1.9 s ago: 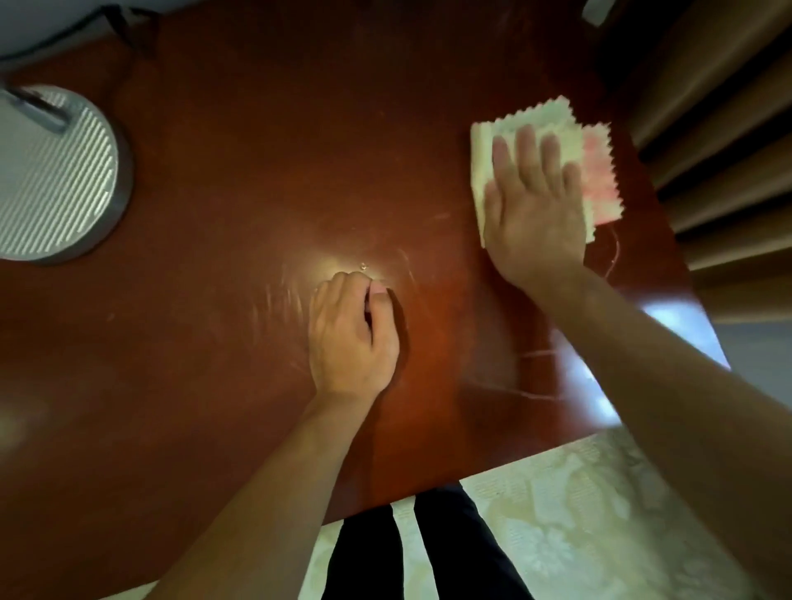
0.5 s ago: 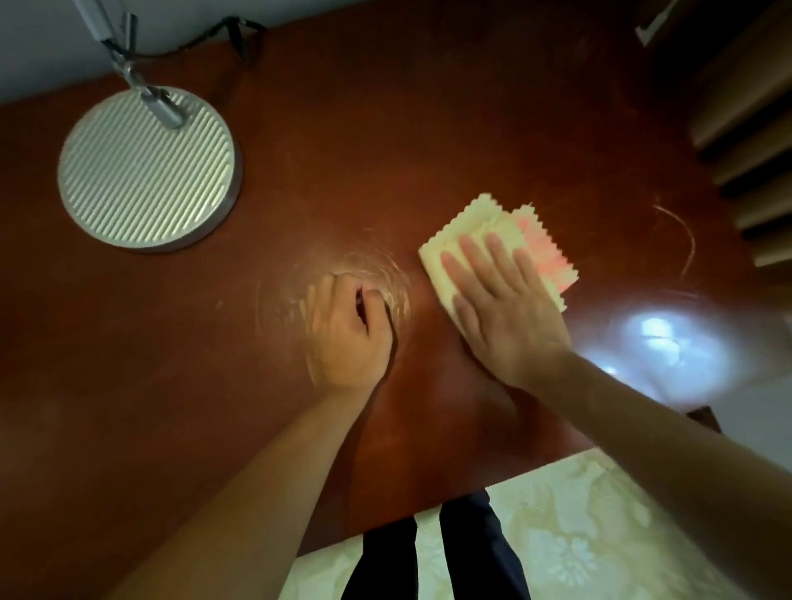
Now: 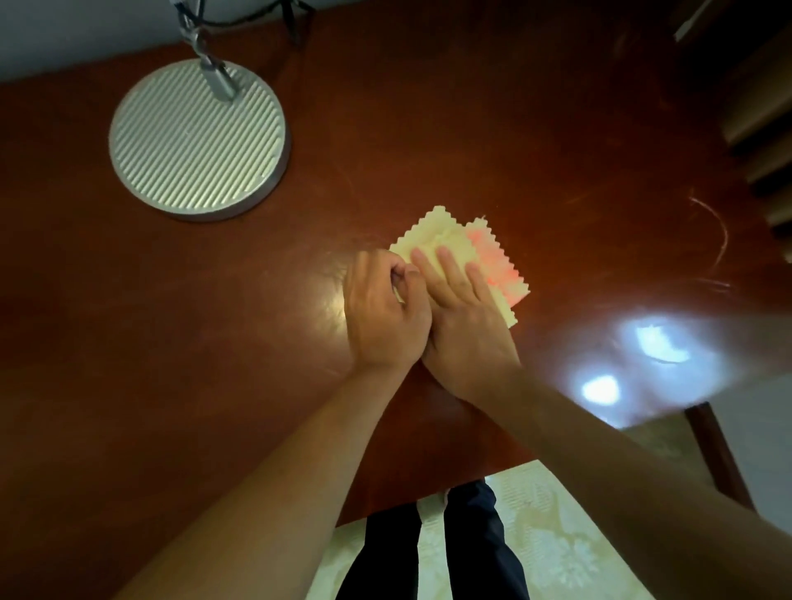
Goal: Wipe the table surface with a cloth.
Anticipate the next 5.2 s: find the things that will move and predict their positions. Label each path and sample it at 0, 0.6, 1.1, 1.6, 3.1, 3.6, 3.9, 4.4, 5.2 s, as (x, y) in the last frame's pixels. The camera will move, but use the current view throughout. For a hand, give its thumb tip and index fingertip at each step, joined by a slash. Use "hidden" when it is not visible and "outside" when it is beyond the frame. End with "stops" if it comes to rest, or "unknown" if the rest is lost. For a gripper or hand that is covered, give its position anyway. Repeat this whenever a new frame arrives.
yellow cloth with pink stain: (455, 268) (457, 126) (516, 265) (662, 204) (732, 229) (669, 332) (653, 312) (743, 305) (789, 292)
left hand: (401, 269)/(401, 280) (388, 257)/(395, 260) (411, 274)/(405, 278) (497, 281)/(494, 281) (573, 279)/(561, 288) (581, 273)/(569, 288) (577, 272)/(564, 291) (575, 275)/(553, 294) (571, 273)/(555, 295)
right hand: (413, 319)/(401, 269) (421, 141)/(413, 107) (475, 282)/(477, 242) (620, 207)/(624, 172) (686, 240)/(689, 202) (627, 351)/(623, 306) (604, 319)/(619, 276) (711, 317)/(717, 288) (756, 294)/(752, 273)

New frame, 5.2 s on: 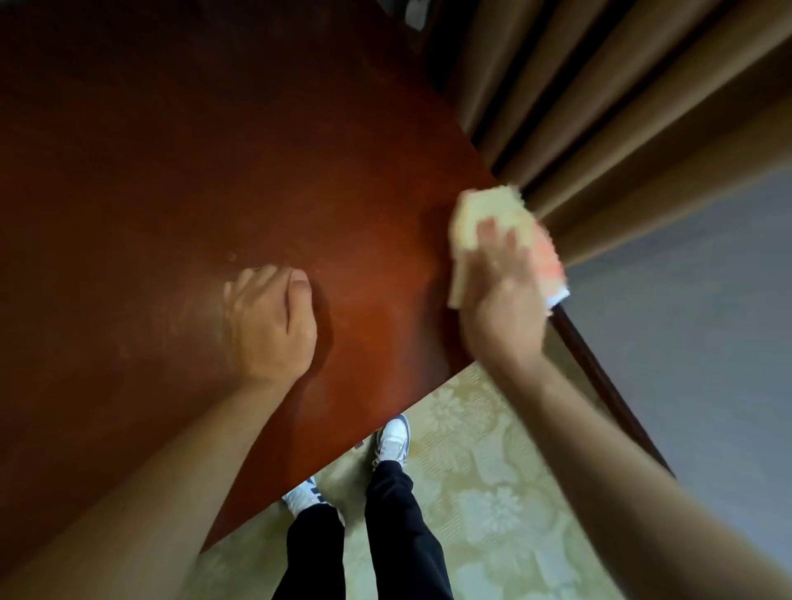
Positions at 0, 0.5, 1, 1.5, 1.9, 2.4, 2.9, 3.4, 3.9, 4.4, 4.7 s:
yellow cloth with pink stain: (502, 246) (411, 149) (337, 294) (235, 248) (289, 306) (275, 68) outside (340, 95) (213, 61) (119, 270) (1, 450)
left hand: (292, 278)/(301, 301) (295, 273)/(299, 286) (206, 326)/(204, 322) (125, 311)/(128, 327) (138, 316)/(136, 341) (157, 182)/(154, 212) (174, 152)/(179, 181) (175, 155)/(183, 181) (161, 143)/(162, 174) outside/(17, 405) outside
right hand: (473, 256)/(478, 233) (375, 164)/(377, 128) (327, 345)/(296, 311) (211, 293)/(197, 251) (260, 346)/(250, 301) (240, 92)/(238, 51) outside (308, 126)/(307, 92) (183, 96)/(165, 56) (92, 321)/(66, 282) outside

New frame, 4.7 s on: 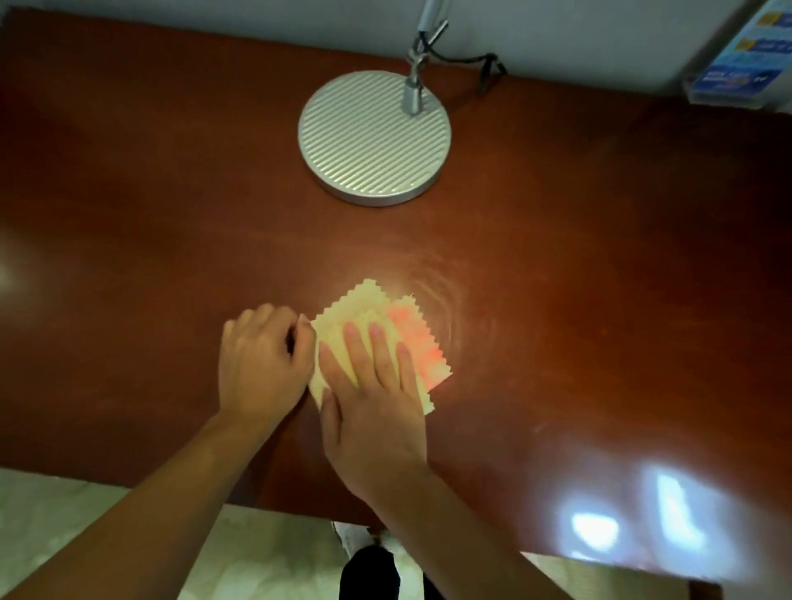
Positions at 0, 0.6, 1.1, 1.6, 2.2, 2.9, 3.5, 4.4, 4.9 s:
yellow cloth with pink stain: (376, 349) (393, 269) (491, 340) outside (673, 442) (85, 279) (235, 270) (369, 283) (405, 276)
left hand: (301, 318)/(295, 343) (280, 324)/(274, 340) (394, 326)/(388, 344) (660, 424)/(650, 436) (527, 371)/(520, 385) (5, 300)/outside (133, 269)/(134, 290) (254, 284)/(246, 303) (253, 291)/(242, 307)
right hand: (330, 393)/(325, 348) (354, 288)/(360, 246) (450, 359)/(455, 312) (750, 492)/(760, 447) (627, 441)/(643, 400) (32, 330)/(45, 275) (192, 299)/(217, 265) (322, 303)/(343, 265) (364, 297)/(380, 265)

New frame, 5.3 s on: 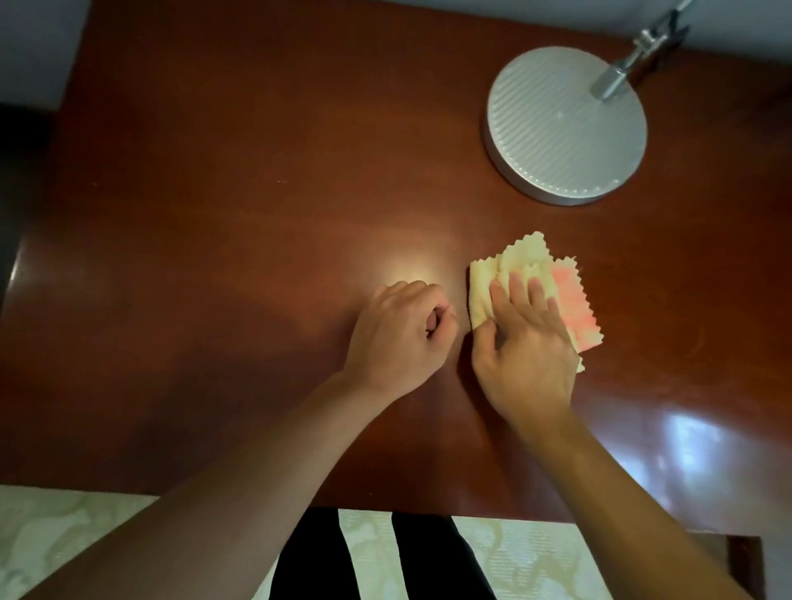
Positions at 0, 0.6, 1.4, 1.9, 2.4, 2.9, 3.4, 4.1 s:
yellow cloth with pink stain: (532, 302) (203, 185) (28, 208) (122, 169) outside (184, 257) (507, 252) (612, 310)
left hand: (441, 308)/(435, 325) (146, 310)/(135, 327) (153, 312)/(146, 314) (142, 309)/(125, 325) (148, 315)/(167, 312) (142, 307)/(126, 328) (263, 291)/(250, 320) (385, 323)/(377, 350)
right hand: (495, 325)/(496, 290) (167, 223)/(176, 189) (19, 226)/outside (116, 179)/(120, 158) outside (164, 300)/(163, 270) (467, 267)/(483, 230) (568, 330)/(577, 292)

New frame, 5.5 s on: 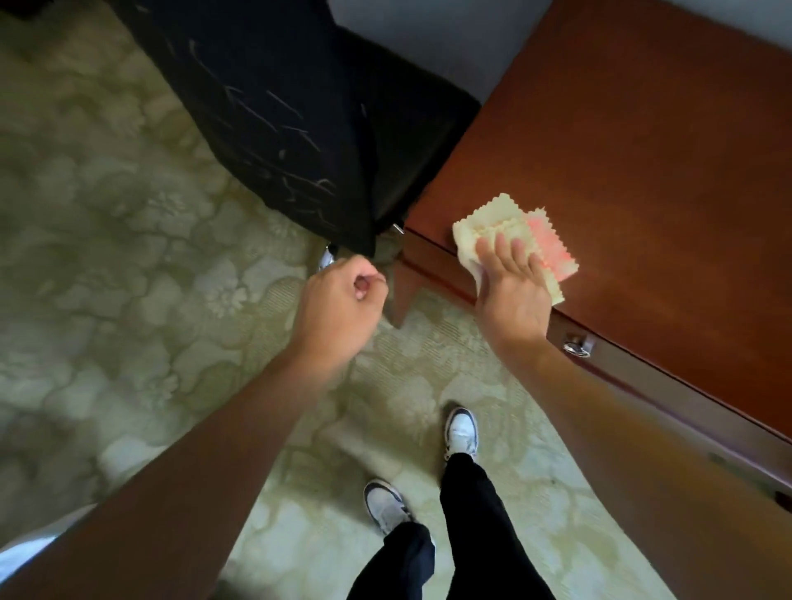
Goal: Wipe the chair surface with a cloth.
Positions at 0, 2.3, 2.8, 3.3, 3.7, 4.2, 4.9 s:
yellow cloth with pink stain: (512, 249) hidden hidden hidden outside outside (156, 16)

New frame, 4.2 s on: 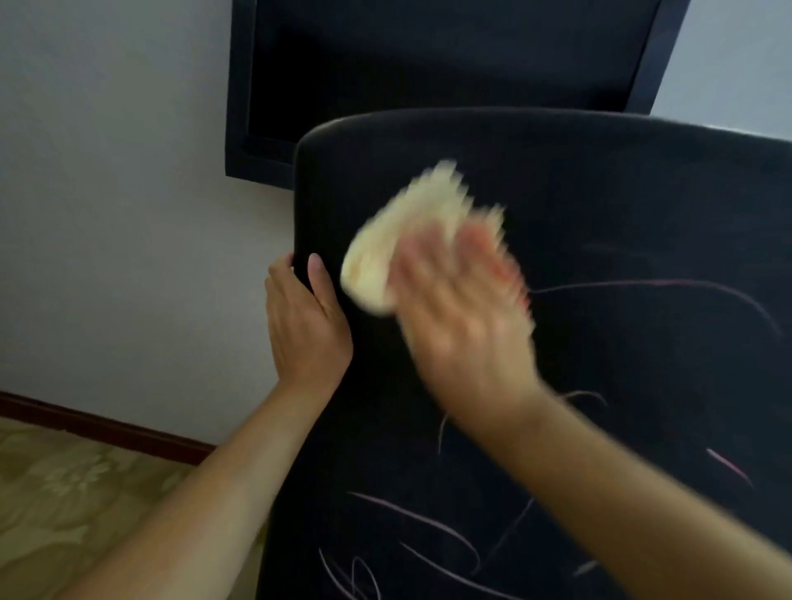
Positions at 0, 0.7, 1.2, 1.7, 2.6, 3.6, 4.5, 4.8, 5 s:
yellow cloth with pink stain: (436, 254) (444, 384) (476, 406) (466, 374) (449, 338) (517, 340) (538, 398) (619, 221) (538, 410)
left hand: (315, 259)/(303, 257) (319, 259)/(299, 235) (414, 253)/(416, 144) (410, 250)/(407, 153) (382, 248)/(390, 161) (418, 254)/(435, 168) (471, 283)/(506, 231) stops
right hand: (423, 296)/(410, 261) (438, 414)/(415, 384) (471, 428)/(448, 400) (458, 403)/(439, 375) (452, 368)/(429, 336) (505, 372)/(489, 337) (512, 421)/(495, 390) (583, 256)/(571, 221) (507, 437)/(488, 406)

